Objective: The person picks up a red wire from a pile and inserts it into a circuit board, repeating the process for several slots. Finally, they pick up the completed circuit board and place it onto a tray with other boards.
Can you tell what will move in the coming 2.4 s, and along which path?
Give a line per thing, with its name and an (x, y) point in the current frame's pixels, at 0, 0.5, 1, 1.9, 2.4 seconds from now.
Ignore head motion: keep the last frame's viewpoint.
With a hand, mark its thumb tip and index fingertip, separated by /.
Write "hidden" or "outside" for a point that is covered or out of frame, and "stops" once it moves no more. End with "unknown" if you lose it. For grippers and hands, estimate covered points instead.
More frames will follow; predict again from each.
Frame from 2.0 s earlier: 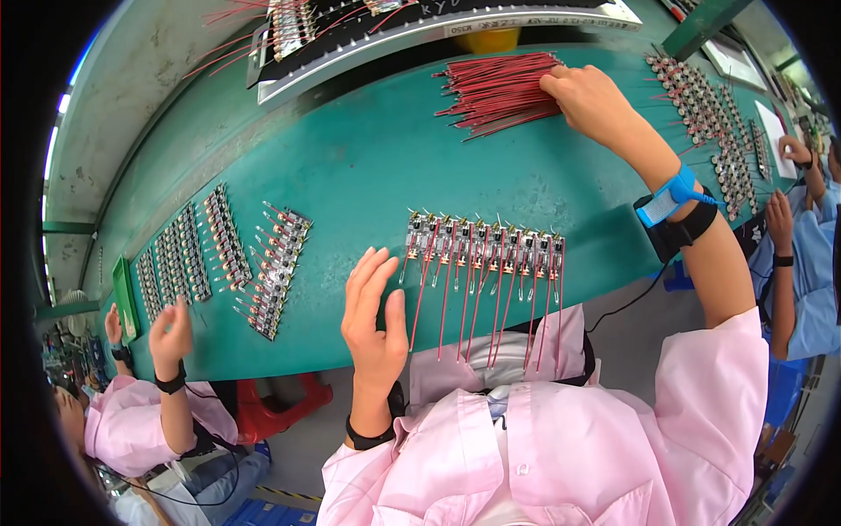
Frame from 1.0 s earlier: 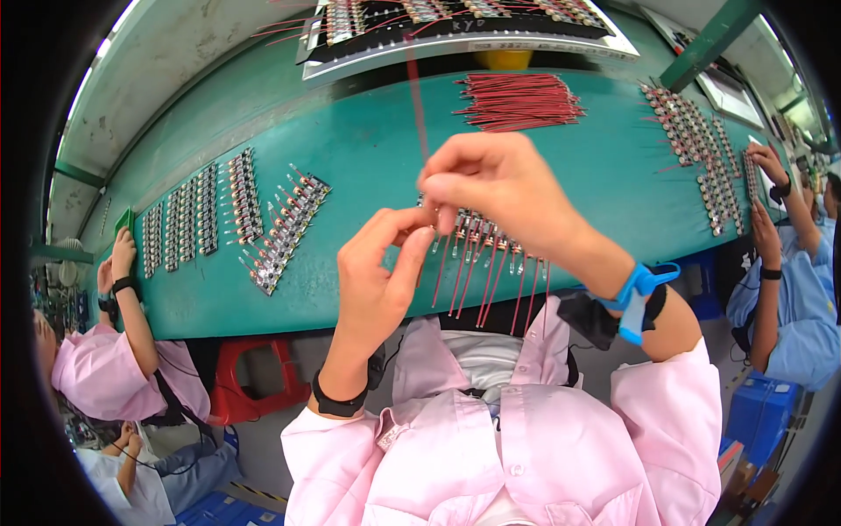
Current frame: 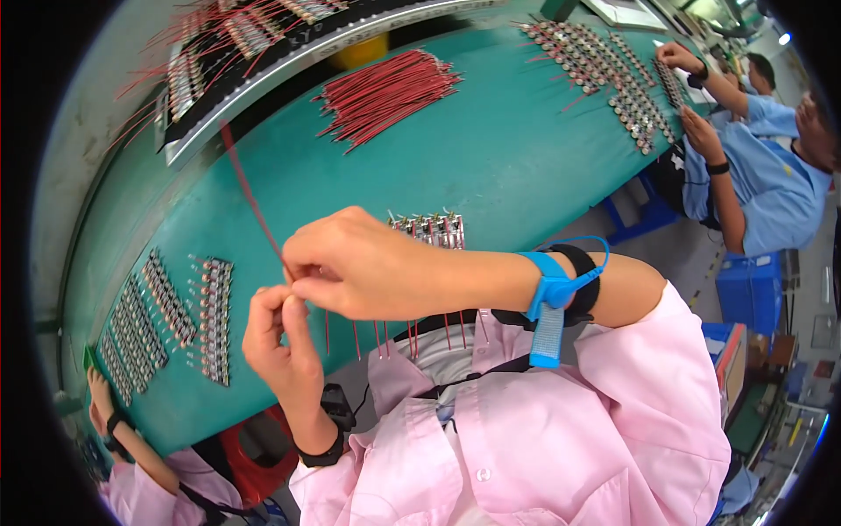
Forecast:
thin red wire: (251, 200) (345, 123) (281, 195) (314, 137) (330, 151)
left hand: (294, 297)/(300, 298) (305, 308)/(302, 295) (310, 305)/(303, 299) (304, 301)/(301, 289) (342, 313)/(333, 282)
right hand: (307, 292)/(311, 280) (352, 196)/(364, 195) (303, 294)/(313, 287) (331, 223)/(341, 217) (344, 219)/(352, 214)

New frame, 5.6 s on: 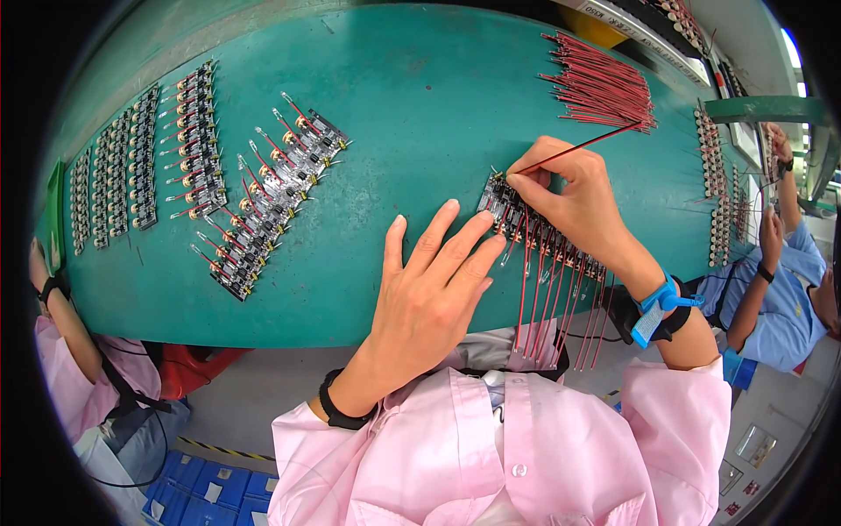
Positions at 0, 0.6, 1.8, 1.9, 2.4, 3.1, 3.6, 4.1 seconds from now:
long black circuit board strip: hidden (535, 243) (513, 210) (513, 210) (521, 219) (530, 227) (539, 228) (550, 235)
thin red wire: (576, 147) (503, 243) (454, 248) (454, 248) (454, 248) (447, 247) (455, 245) (483, 263)
right hand: (517, 179)/(517, 174) (522, 191)/(512, 182) (605, 300)/(583, 264) (606, 301)/(580, 264) (604, 279)/(587, 271) (595, 277)/(593, 278) (598, 279)/(597, 278) (597, 277)/(586, 281)

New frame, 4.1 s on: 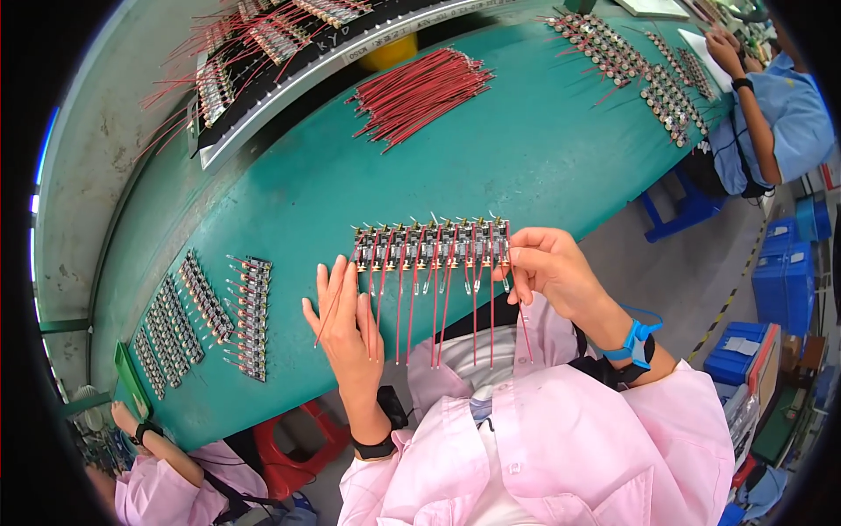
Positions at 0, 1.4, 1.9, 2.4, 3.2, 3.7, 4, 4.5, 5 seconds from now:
long black circuit board strip: (432, 246) (649, 164) (648, 140) stops
left hand: (362, 298)/(353, 266) (352, 300)/(345, 270) (350, 299)/(343, 271) (352, 301)/(343, 273) (356, 301)/(344, 272) (320, 318)/(309, 296) (272, 352)/(259, 345) (247, 354)/(231, 345) (247, 318)/(246, 318)
right hand: (513, 251)/(507, 260) (679, 215)/(670, 210) (675, 188)/(664, 183) (674, 184)/(666, 182) (672, 188)/(665, 188) (581, 289)/(581, 298) (498, 313)/(502, 318) (487, 287)/(489, 294) (487, 269)/(493, 282)

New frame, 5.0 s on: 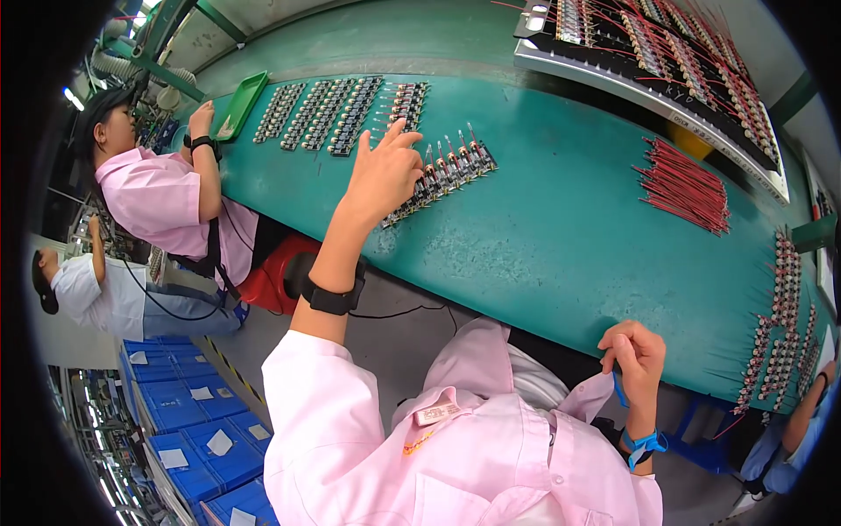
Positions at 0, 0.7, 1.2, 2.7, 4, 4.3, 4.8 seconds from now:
long black circuit board strip: (439, 181) (463, 186) (576, 231) (601, 270) (609, 270) (622, 276) (622, 276)
left hand: (416, 171)/(415, 170) (448, 176)/(443, 167) (549, 212)/(539, 211) (606, 201)/(613, 187) (553, 235)/(556, 218) (541, 248)/(553, 210) (534, 255)/(546, 216)
right hand: (618, 335)/(610, 347) (628, 321)/(618, 335) (631, 336)/(622, 347) (602, 360)/(609, 355) (614, 341)/(642, 305) (620, 351)/(664, 324) (612, 345)/(647, 327)

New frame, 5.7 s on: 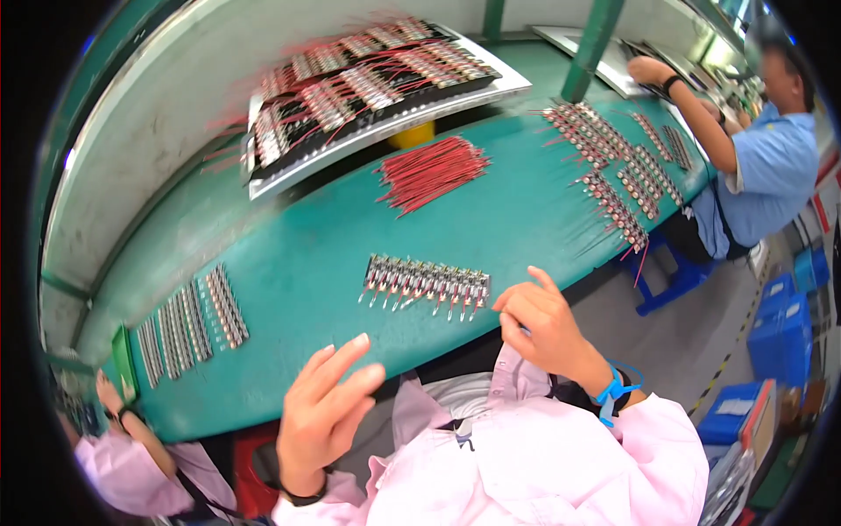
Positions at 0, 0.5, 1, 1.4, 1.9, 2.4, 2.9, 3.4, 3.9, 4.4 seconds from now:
thin red wire: hidden hidden hidden hidden hidden hidden (457, 124) (462, 247) (509, 270) (507, 278)
right hand: (504, 317)/(510, 319) (470, 315)/(482, 309) (436, 293)/(458, 283) (489, 256)/(505, 263) (516, 230)/(524, 229) (465, 176)/(462, 172) (470, 159)/(475, 157) (451, 317)/(453, 317) (485, 334)/(488, 334) (485, 329)/(484, 332)

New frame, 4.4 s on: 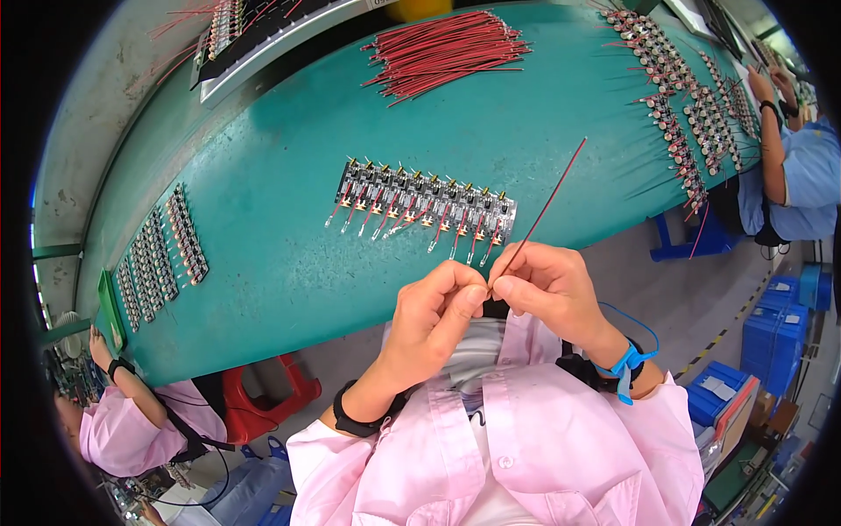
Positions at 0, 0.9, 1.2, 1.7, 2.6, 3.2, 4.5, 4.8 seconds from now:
thin red wire: (541, 213) (565, 220) (593, 141) (577, 145) (576, 149) (573, 144) (521, 256) (524, 270)
left hand: (480, 291)/(480, 296) (490, 297)/(481, 296) (491, 290)/(475, 260) (489, 278)/(476, 233) (488, 277)/(473, 236) unknown
right hand: (500, 283)/(498, 285) (504, 292)/(505, 290) (543, 202)/(547, 201) (533, 203)/(537, 198) (528, 201)/(534, 201) (527, 202)/(533, 203) (529, 221)/(526, 211) (546, 210)/(537, 190)

